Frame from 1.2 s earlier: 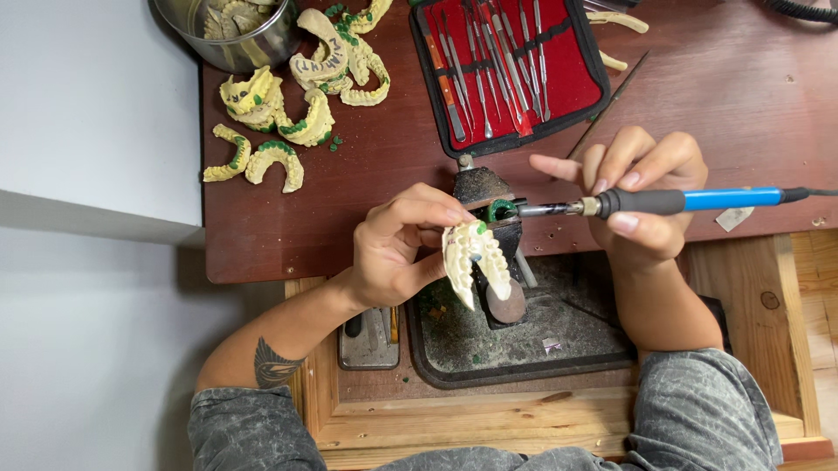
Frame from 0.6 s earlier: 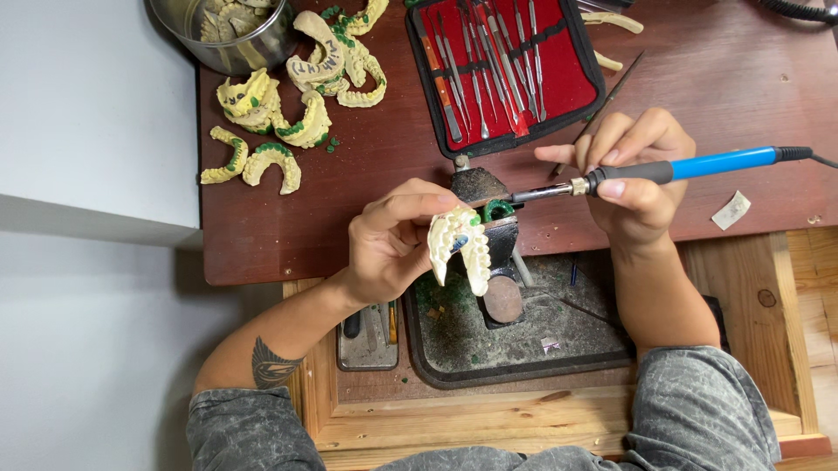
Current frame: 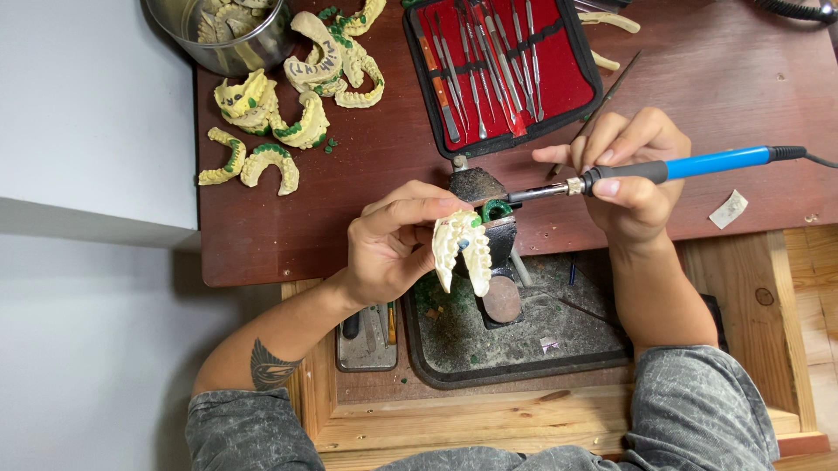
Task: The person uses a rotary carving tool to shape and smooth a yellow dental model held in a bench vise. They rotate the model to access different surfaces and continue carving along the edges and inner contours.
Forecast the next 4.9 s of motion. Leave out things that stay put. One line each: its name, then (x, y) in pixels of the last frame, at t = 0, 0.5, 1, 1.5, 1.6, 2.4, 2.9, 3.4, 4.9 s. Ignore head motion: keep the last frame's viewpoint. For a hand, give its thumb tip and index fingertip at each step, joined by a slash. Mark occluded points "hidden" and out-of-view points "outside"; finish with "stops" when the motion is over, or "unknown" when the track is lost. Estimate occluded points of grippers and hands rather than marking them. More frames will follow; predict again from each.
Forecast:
right hand: (600, 184)/(613, 162) (598, 181)/(613, 160) (599, 181)/(615, 161) (592, 230)/(608, 199) (586, 232)/(604, 202) (586, 238)/(604, 209) stops

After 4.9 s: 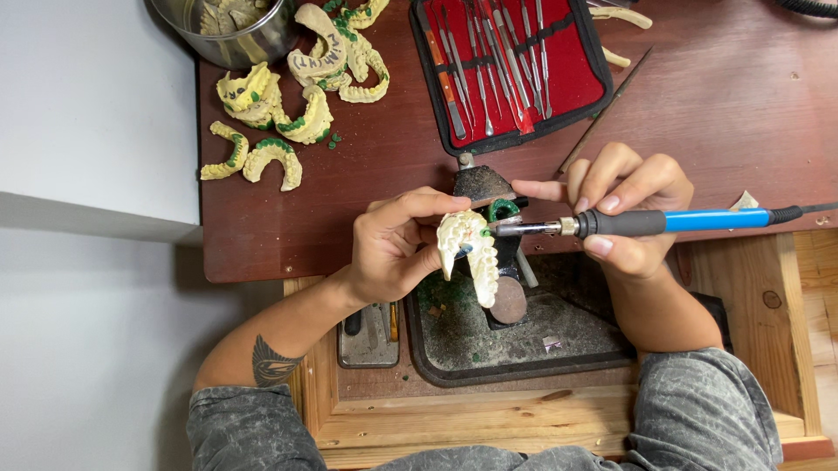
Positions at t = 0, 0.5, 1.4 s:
right hand: (593, 239)/(614, 211) (594, 239)/(616, 211) (611, 175)/(631, 137)

